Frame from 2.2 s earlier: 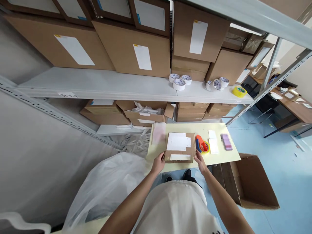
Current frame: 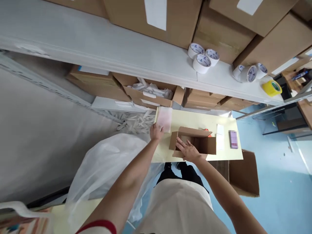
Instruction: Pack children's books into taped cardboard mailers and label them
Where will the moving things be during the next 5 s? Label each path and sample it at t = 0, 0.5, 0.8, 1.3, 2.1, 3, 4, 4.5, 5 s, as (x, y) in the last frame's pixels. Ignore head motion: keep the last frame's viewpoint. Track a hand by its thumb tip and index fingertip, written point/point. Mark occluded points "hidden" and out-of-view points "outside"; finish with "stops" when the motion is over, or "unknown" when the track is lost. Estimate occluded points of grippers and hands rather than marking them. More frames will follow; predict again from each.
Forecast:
pink wrapped book: (164, 120) (165, 122) (179, 126) (199, 144) (204, 144) (204, 144) hidden hidden hidden
orange and blue tape dispenser: (209, 133) (209, 133) (209, 133) (209, 133) (209, 133) (209, 133) (208, 137) (204, 140) (205, 141)
left hand: (163, 129)/(158, 125) (161, 131)/(159, 129) (165, 135)/(162, 131) (184, 143)/(186, 139) (185, 161)/(177, 143) (177, 146)/(170, 141) (190, 150)/(190, 139) (192, 150)/(192, 140) (194, 137)/(194, 137)
right hand: (184, 159)/(173, 144) (183, 156)/(172, 146) (199, 153)/(206, 137) (202, 152)/(206, 138) (208, 154)/(204, 142) (207, 136)/(204, 132) (206, 143)/(206, 136) (209, 133)/(210, 136) (209, 135)/(211, 138)

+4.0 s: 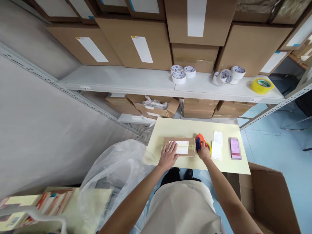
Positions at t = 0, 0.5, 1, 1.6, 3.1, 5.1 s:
small cardboard mailer box: (179, 147) (178, 148) (171, 148) (171, 148) (175, 145) (173, 146)
orange and blue tape dispenser: (202, 144) (184, 143) (185, 144) (185, 145) (202, 145) (200, 149)
left hand: (177, 154)/(178, 143) (176, 153)/(178, 144) (174, 139)/(177, 140) (158, 142)/(158, 144) (170, 156)/(172, 137) unknown
right hand: (198, 150)/(200, 142) (186, 134)/(191, 139) (186, 136)/(191, 141) (186, 138)/(192, 144) (202, 144)/(207, 146) (186, 158)/(189, 143)

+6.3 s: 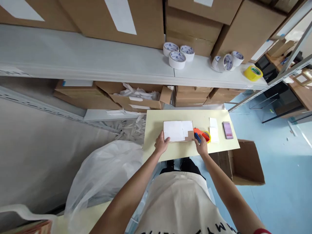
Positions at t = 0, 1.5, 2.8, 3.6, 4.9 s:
small cardboard mailer box: hidden (187, 133) (182, 130) (181, 131) (178, 131)
orange and blue tape dispenser: (201, 136) (199, 150) (194, 127) (198, 154) (194, 156)
right hand: (195, 140)/(197, 135) (200, 148)/(194, 155) (195, 120)/(192, 123) (201, 158)/(196, 145) (197, 162)/(196, 150)

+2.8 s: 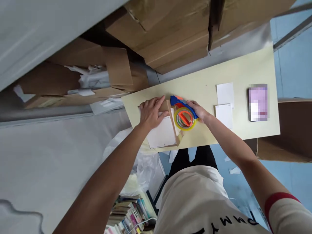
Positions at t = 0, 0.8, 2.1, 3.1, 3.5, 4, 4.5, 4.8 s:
small cardboard mailer box: (161, 125) (162, 120) (157, 122) (159, 122) (159, 121) (153, 119) stops
orange and blue tape dispenser: (184, 113) (193, 151) (190, 150) (181, 117) (187, 150) (185, 114) (193, 142) (184, 151)
left hand: (166, 110)/(164, 95) (168, 109)/(163, 94) (170, 121)/(162, 104) (156, 111)/(148, 97) (154, 111)/(146, 97) (166, 123)/(153, 106) (168, 122)/(156, 104) (161, 123)/(149, 104)
right hand: (185, 99)/(183, 103) (197, 156)/(192, 137) (193, 158)/(194, 139) (185, 124)/(181, 107) (192, 156)/(191, 138) (187, 116)/(183, 104) (197, 148)/(188, 131) (188, 155)/(182, 140)

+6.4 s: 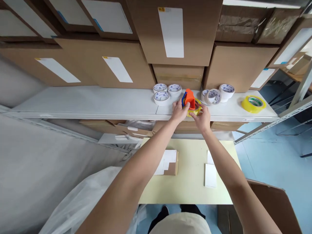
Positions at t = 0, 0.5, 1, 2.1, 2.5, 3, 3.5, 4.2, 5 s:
small cardboard mailer box: (167, 162) (167, 162) (165, 165) (168, 173) stops
white shipping label: hidden hidden hidden (211, 175) (212, 173) (211, 175) (212, 177) (213, 173) (196, 162)
left hand: (189, 103)/(184, 98) (157, 147)/(152, 138) unknown
right hand: (189, 112)/(197, 103) (184, 153)/(190, 140) (174, 183)/(180, 166) (214, 171)/(214, 170) (216, 173)/(216, 172) (212, 188)/(209, 176) (215, 188)/(211, 185) (214, 175)/(216, 168) (209, 173)/(205, 174)

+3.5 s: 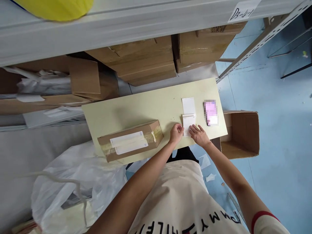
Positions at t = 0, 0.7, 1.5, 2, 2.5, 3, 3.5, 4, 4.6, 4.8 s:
white shipping label: (189, 125) (186, 126) (161, 121) (165, 122) (169, 118) (167, 106) (151, 115) (141, 113) (150, 139) (153, 159)
folded strip of white labels: (189, 125) (188, 130) (188, 126) (186, 125) (189, 123) (183, 131) (183, 134) (181, 135) (183, 131) (183, 131)
left hand: (182, 128)/(182, 126) (181, 128)/(183, 129) (176, 127)/(176, 133) (176, 126)/(177, 128) (175, 116)/(178, 119) (161, 102)/(157, 96) (173, 120)/(172, 126) (155, 102)/(160, 107) (142, 125)/(144, 125) (143, 148)/(145, 142)
right hand: (192, 135)/(188, 133) (187, 128)/(190, 119) (181, 128)/(177, 129) (178, 129)/(178, 128) (176, 132)/(180, 118) (176, 118)/(175, 119) (172, 124)/(173, 125) (184, 126)/(183, 125) (207, 131)/(208, 123) (179, 155)/(187, 135)

